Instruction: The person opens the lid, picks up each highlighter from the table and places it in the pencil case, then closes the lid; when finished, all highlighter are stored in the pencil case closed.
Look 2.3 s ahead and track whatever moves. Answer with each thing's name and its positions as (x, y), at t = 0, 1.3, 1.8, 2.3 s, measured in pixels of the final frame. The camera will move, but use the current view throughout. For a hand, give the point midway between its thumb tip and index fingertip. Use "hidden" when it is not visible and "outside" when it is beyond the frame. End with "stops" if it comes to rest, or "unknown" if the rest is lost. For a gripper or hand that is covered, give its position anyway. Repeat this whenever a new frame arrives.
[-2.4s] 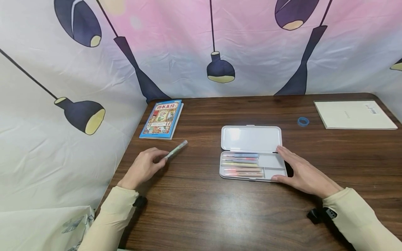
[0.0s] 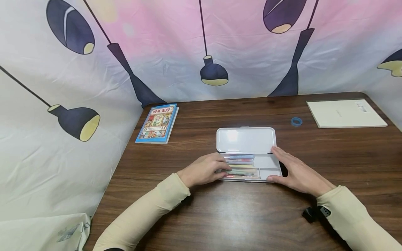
left hand: (224, 174) (221, 168) (214, 131) unknown

